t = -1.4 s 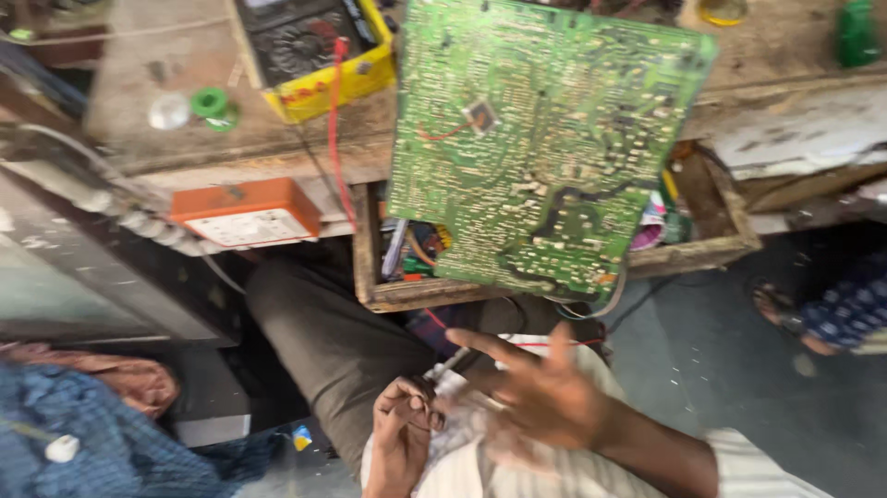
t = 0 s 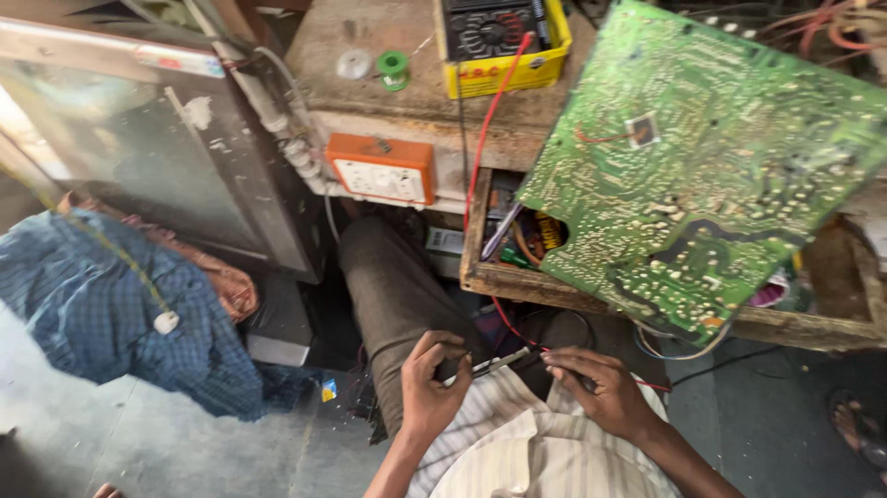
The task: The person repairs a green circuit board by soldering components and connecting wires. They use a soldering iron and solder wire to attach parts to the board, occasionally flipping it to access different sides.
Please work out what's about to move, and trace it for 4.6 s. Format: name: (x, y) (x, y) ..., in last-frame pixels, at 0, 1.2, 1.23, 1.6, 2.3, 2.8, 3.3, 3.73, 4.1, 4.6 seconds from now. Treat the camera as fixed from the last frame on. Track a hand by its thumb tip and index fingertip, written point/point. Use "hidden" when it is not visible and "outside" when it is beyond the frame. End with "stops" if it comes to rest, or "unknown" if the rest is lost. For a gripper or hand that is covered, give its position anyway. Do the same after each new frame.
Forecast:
green circuit board: (686, 173) (686, 173) (686, 173) (686, 173) (686, 173) (686, 173) (686, 173) (694, 171) (710, 167) (882, 221)
small black electronic component: (457, 357) (554, 391) (555, 391) (662, 316) (868, 170) (875, 168) hidden hidden hidden hidden
left hand: (464, 361)/(460, 358) (539, 404)/(533, 397) (539, 404)/(537, 397) (512, 389)/(519, 377) (496, 392)/(502, 386) (452, 344)/(460, 340) (476, 271)/(469, 230) (508, 206)/(512, 176) (513, 222)/(515, 183) (621, 385)/(661, 285)
right hand: (556, 376)/(548, 361) (588, 431)/(581, 400) (593, 430)/(586, 399) (836, 255)/(844, 237) (875, 178)/outside (875, 184)/outside outside (809, 266)/(870, 199) (834, 247)/(836, 173) (857, 244)/(791, 199)

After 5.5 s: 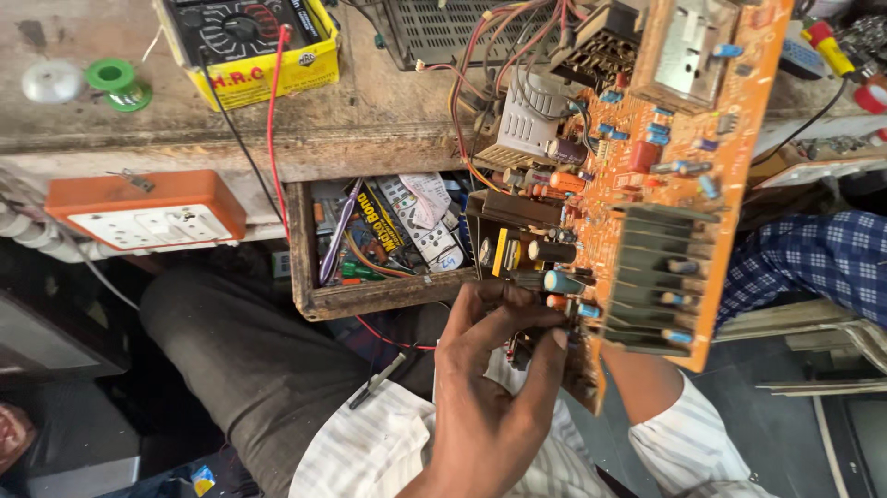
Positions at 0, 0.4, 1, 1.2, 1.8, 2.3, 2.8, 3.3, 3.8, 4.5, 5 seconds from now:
green circuit board: (644, 194) (581, 187) (523, 153) (502, 151) (433, 184) (440, 182) (482, 164) (497, 154) (500, 152) (499, 147) (499, 145)
yellow and red soldering iron: (825, 44) (825, 44) (825, 44) (825, 44) (825, 44) (789, 39) (706, 42) (750, 190) (598, 259) (602, 263) (606, 258)
left hand: (553, 339)/(556, 317) (530, 336)/(534, 316) (471, 268)/(465, 244) (437, 265)/(434, 250) (372, 278)/(369, 252) (375, 290)/(376, 262) (408, 282)/(405, 256) (416, 275)/(412, 254) (431, 266)/(429, 243) (450, 258)/(452, 224) (449, 260)/(451, 239)
right hand: (599, 211)/(566, 171) (590, 204)/(568, 162) (618, 191)/(611, 128) (592, 215)/(596, 138) (847, 63)/(810, 50) (821, 51)/(838, 41) (730, 51)/(746, 36) (759, 211)/(752, 196) (626, 256)/(627, 242) (632, 261)/(633, 248) (637, 253)/(640, 264)

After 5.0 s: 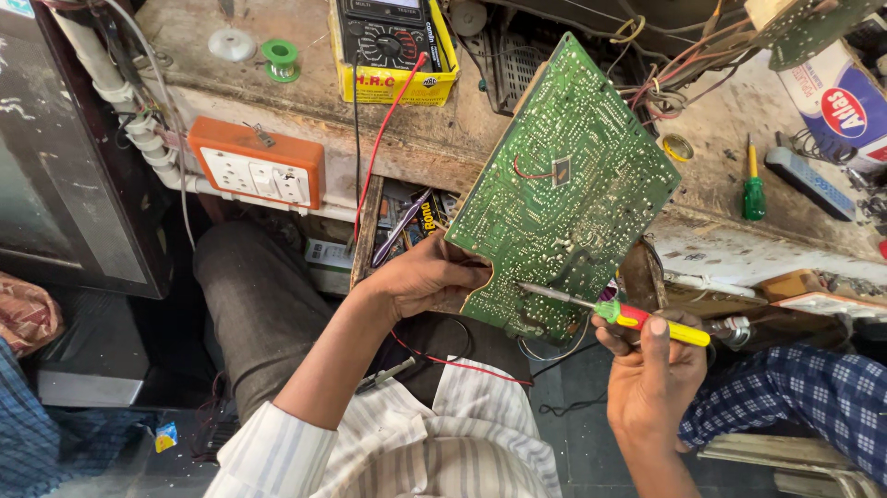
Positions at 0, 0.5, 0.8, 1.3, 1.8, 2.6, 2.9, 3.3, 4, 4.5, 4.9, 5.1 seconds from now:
green circuit board: (565, 191) (571, 188) (573, 189) (574, 190) (573, 192) (573, 191) (574, 191) (574, 188) (577, 192) (571, 202) (544, 201) (522, 204)
yellow and red soldering iron: (631, 317) (629, 314) (625, 315) (631, 313) (619, 336) (640, 348) (641, 350) (655, 318) (653, 222) (648, 237) (747, 371) (687, 407)
left hand: (486, 282)/(491, 264) (490, 280)/(496, 267) (493, 281)/(499, 270) (492, 281)/(502, 271) (496, 276)/(502, 268) (499, 276)/(506, 269) (499, 275)/(506, 268) (501, 276)/(509, 268) (503, 277)/(511, 267) (496, 284)/(507, 259) (462, 285)/(462, 274) (441, 285)/(444, 274)
right hand: (659, 322)/(658, 333) (658, 312)/(638, 305) (652, 310)/(634, 299) (654, 311)/(639, 305) (640, 342)/(633, 333) (650, 368)/(681, 356) (648, 363)/(672, 351) (681, 325)/(690, 322) (677, 200)/(705, 170) (668, 212)/(694, 181) (728, 387)/(772, 387) (672, 413)/(717, 416)

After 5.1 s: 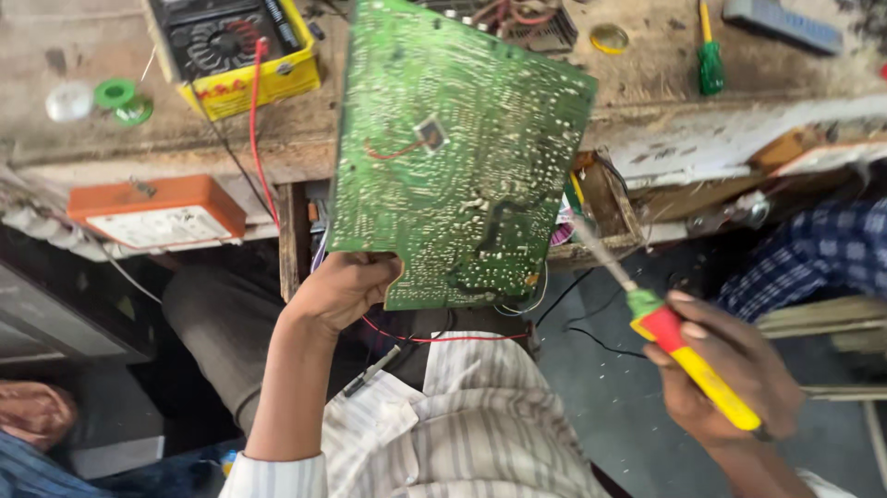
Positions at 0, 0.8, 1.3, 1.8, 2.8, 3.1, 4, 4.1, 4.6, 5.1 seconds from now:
green circuit board: (457, 159) (431, 171) (452, 172) (460, 167) (475, 156) (476, 154) (472, 148) (470, 149) (486, 133) (484, 139)
yellow and red soldering iron: (663, 328) (561, 321) (543, 281) (545, 285) (556, 282) (558, 282) (505, 157) (488, 161) (508, 276) (593, 206)
left hand: (401, 267)/(401, 256) (367, 276)/(368, 251) (386, 271)/(389, 248) (396, 267)/(396, 252) (414, 262)/(418, 242) (417, 259)/(420, 240) (430, 257)/(433, 236) (432, 259)/(432, 243) (428, 247)/(434, 228) (431, 249)/(441, 230)
right hand: (653, 337)/(694, 330) (567, 333)/(577, 303) (559, 283)/(543, 270) (561, 286)/(547, 277) (577, 284)/(559, 271) (581, 285)/(566, 269) (507, 131)/(509, 139) (484, 139)/(485, 143) (508, 264)/(492, 259) (615, 194)/(612, 185)

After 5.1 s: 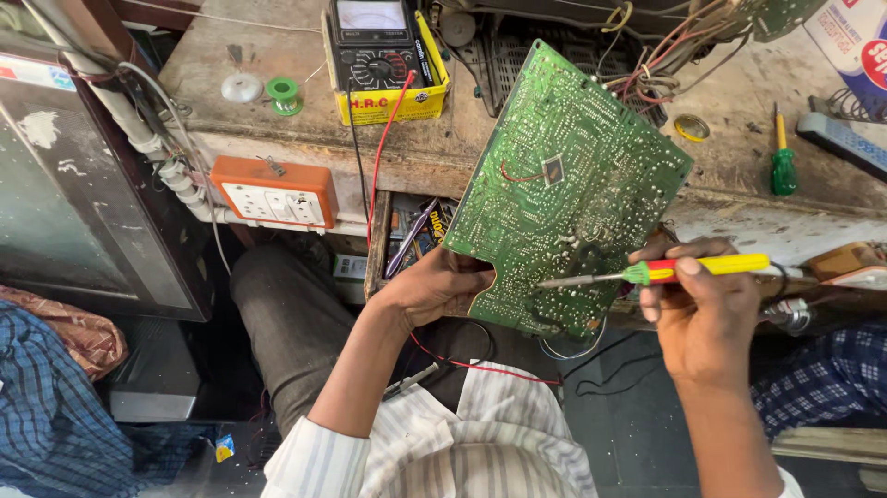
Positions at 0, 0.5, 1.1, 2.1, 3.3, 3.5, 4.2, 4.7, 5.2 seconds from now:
green circuit board: (565, 191) (568, 190) (570, 190) (566, 192) (550, 203) (552, 207) (545, 212) (541, 213) (537, 215)
yellow and red soldering iron: (661, 271) (645, 271) (641, 314) (613, 375) (580, 383) (578, 387) (578, 389) (564, 391) (566, 387)
left hand: (494, 278)/(505, 263) (497, 281)/(508, 265) (488, 279)/(498, 259) (487, 282)/(499, 268) (476, 285)/(487, 272) (478, 287)/(487, 266) (464, 292)/(472, 272) (462, 292)/(472, 264) (456, 293)/(468, 269)
right hand: (685, 264)/(683, 255) (668, 261)/(665, 256) (664, 319)/(664, 300) (616, 398)/(631, 371) (581, 401)/(599, 380) (575, 405)/(592, 382) (575, 411)/(600, 385) (560, 419)/(579, 395) (562, 407)/(584, 383)

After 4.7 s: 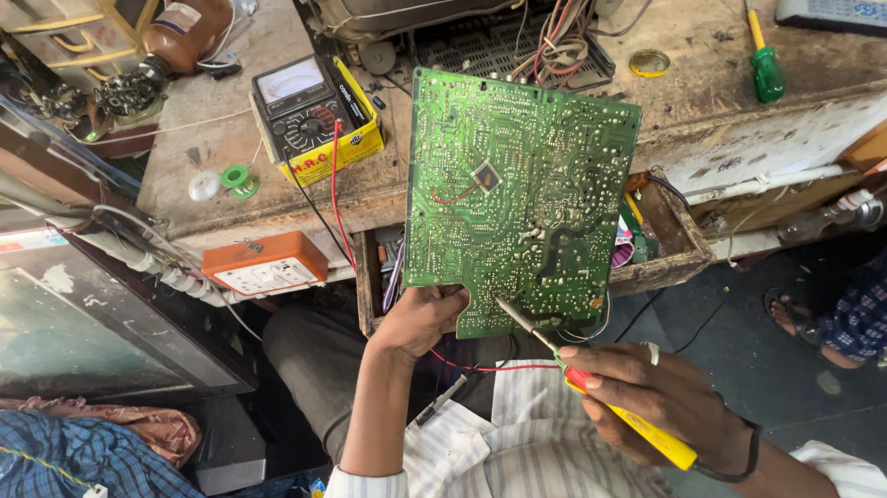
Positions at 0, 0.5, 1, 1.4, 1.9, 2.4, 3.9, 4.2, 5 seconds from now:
green circuit board: (521, 201) (519, 203) (518, 205) (515, 206) (505, 211) (483, 220) (517, 216) stops
yellow and red soldering iron: (582, 378) (582, 373) (578, 371) (577, 371) (643, 335) (768, 261) hidden hidden hidden
small black transistor: hidden hidden hidden hidden hidden hidden (536, 375) (561, 373) (574, 364)
left hand: (469, 300)/(471, 270) (464, 302)/(469, 275) (464, 300)/(470, 275) (465, 298)/(471, 286) (455, 302)/(456, 274) (435, 312)/(439, 310) (528, 388)/(533, 391) (548, 371)/(560, 374) (560, 368)/(570, 359)
right hand: (591, 405)/(591, 381) (588, 393)/(592, 368) (585, 390)/(584, 363) (579, 387)/(586, 362) (648, 359)/(664, 336) (773, 280)/(798, 264) (641, 348)/(643, 337) (571, 385)/(563, 356) (586, 370)/(583, 352)

